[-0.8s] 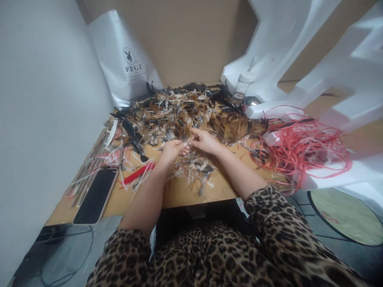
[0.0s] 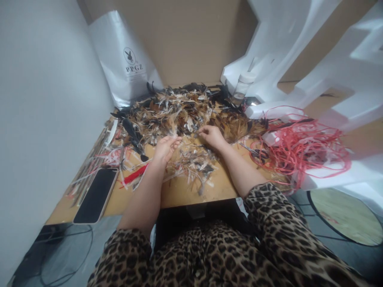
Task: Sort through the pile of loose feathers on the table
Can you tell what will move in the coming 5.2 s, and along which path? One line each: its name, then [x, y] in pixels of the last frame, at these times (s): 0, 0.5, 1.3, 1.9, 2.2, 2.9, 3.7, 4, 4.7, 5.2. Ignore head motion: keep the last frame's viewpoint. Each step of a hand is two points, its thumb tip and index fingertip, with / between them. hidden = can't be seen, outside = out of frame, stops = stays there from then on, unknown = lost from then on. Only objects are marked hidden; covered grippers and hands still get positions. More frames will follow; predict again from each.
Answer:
bunch of brown feathers: [173, 127] [173, 127] [180, 130] [177, 129] [178, 129] [179, 129] [175, 126] [175, 126] [176, 127] [180, 129]
small brown feather: hidden [192, 139] [188, 131] [184, 131] [185, 130] hidden hidden hidden hidden hidden
tan feather: hidden hidden hidden hidden hidden hidden hidden hidden [195, 128] [184, 128]
left hand: [177, 137]/[176, 138] [178, 136]/[178, 139] [185, 142]/[185, 143] [183, 140]/[184, 141] [183, 140]/[184, 142] [185, 142]/[186, 144] [181, 137]/[181, 140] [180, 137]/[181, 139] [181, 139]/[182, 140] [185, 142]/[187, 140]
right hand: [200, 134]/[199, 132] [195, 140]/[197, 142] [193, 134]/[193, 135] [187, 137]/[188, 138] [189, 135]/[190, 136] [186, 138]/[187, 139] [201, 133]/[200, 132] [200, 135]/[197, 134] [197, 129]/[197, 130] [187, 133]/[188, 135]

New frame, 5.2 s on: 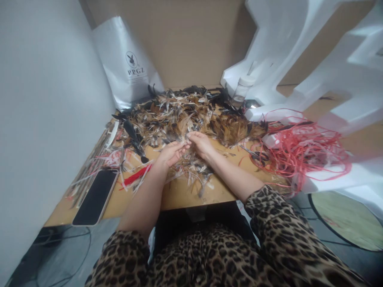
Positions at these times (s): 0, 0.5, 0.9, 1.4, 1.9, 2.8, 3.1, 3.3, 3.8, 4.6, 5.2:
tan feather: [185, 130] [176, 126] [179, 127] hidden hidden hidden hidden hidden hidden hidden hidden

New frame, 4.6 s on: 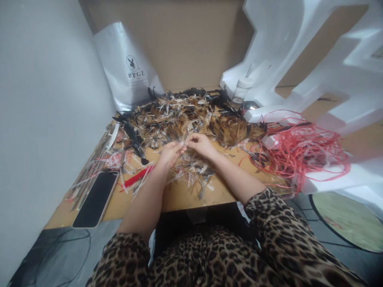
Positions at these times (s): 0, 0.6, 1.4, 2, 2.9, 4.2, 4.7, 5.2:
bunch of brown feathers: [178, 132] [178, 131] [182, 133] [185, 137] [182, 131] [157, 129] [160, 129] [165, 129]
left hand: [184, 144]/[183, 146] [184, 143]/[183, 145] [187, 146]/[188, 148] [190, 150]/[189, 153] [187, 145]/[187, 150] [164, 134]/[166, 136] [164, 134]/[167, 136] [170, 136]/[171, 137]
right hand: [186, 143]/[187, 143] [187, 140]/[188, 141] [187, 142]/[189, 143] [184, 146]/[192, 148] [186, 140]/[189, 143] [183, 140]/[185, 139] [197, 133]/[195, 135] [199, 135]/[195, 133]

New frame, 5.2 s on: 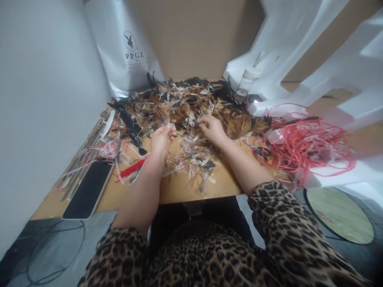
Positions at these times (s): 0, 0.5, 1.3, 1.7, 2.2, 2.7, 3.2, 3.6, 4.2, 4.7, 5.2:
bunch of brown feathers: [166, 116] [174, 119] [182, 124] [183, 125] [182, 121] [184, 124] [183, 123] [185, 124] [185, 123] [185, 124] [177, 119]
gray-brown feather: hidden hidden [197, 131] [197, 126] [190, 125] [192, 125] [187, 126] hidden hidden hidden hidden
left hand: [171, 125]/[172, 126] [179, 128]/[180, 130] [187, 136]/[188, 136] [188, 137]/[189, 137] [188, 134]/[189, 134] [188, 135]/[188, 137] [189, 136]/[188, 138] [191, 137]/[191, 139] [192, 137]/[191, 139] [192, 138]/[192, 140] [182, 129]/[182, 131]
right hand: [202, 125]/[197, 122] [203, 143]/[202, 143] [205, 134]/[203, 135] [205, 125]/[203, 125] [191, 129]/[191, 133] [193, 128]/[197, 133] [191, 130]/[194, 134] [191, 132]/[195, 133] [191, 133]/[194, 134] [191, 134]/[194, 136] [202, 133]/[200, 133]

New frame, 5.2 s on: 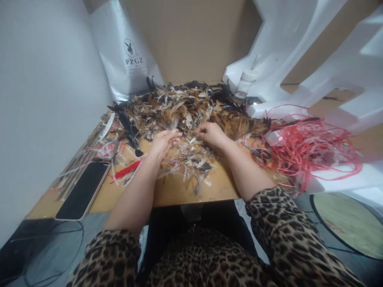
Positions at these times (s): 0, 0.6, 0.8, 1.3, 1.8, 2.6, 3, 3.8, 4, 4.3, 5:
bunch of brown feathers: [172, 120] [174, 121] [178, 124] [179, 125] [176, 123] [178, 124] [179, 124] [174, 122] stops
cream and brown feather: hidden hidden hidden hidden hidden hidden hidden hidden hidden [195, 138] [187, 121]
left hand: [176, 130]/[178, 132] [180, 134]/[180, 136] [183, 137]/[183, 138] [183, 137]/[184, 138] [181, 136]/[182, 136] [182, 136]/[183, 137] [183, 137]/[184, 140] [179, 132]/[179, 135] [179, 133]/[179, 135] [178, 132]/[179, 134] [180, 135]/[182, 134]
right hand: [198, 135]/[196, 135] [196, 132]/[194, 133] [194, 133]/[193, 134] [192, 134]/[192, 135] [192, 129]/[190, 128] [184, 131]/[187, 134] [184, 132]/[187, 133] [201, 140]/[201, 141] [201, 143]/[201, 143] [201, 138]/[202, 140] [188, 128]/[190, 129]

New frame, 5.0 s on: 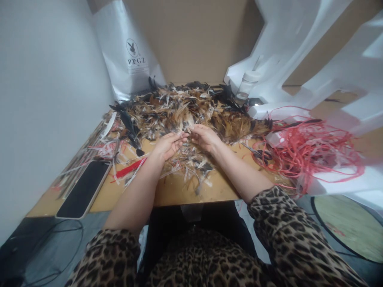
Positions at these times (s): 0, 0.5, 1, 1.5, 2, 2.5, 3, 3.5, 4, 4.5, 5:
bunch of brown feathers: [178, 122] [180, 123] [175, 122] [178, 123] [181, 124] [182, 124] [184, 125] [187, 125] [171, 117] stops
left hand: [182, 135]/[184, 134] [184, 135]/[185, 135] [180, 133]/[180, 134] [183, 135]/[183, 136] [184, 136]/[184, 139] [187, 137]/[186, 141] [188, 139]/[188, 143] [190, 141]/[191, 144] [176, 129]/[177, 132] stops
right hand: [190, 128]/[191, 129] [185, 130]/[187, 131] [187, 128]/[185, 130] [185, 131]/[188, 131] [185, 132]/[188, 132] [185, 132]/[189, 134] [185, 134]/[192, 139] [186, 134]/[195, 139] [197, 130]/[198, 132] [191, 144]/[186, 141] [192, 132]/[192, 133]

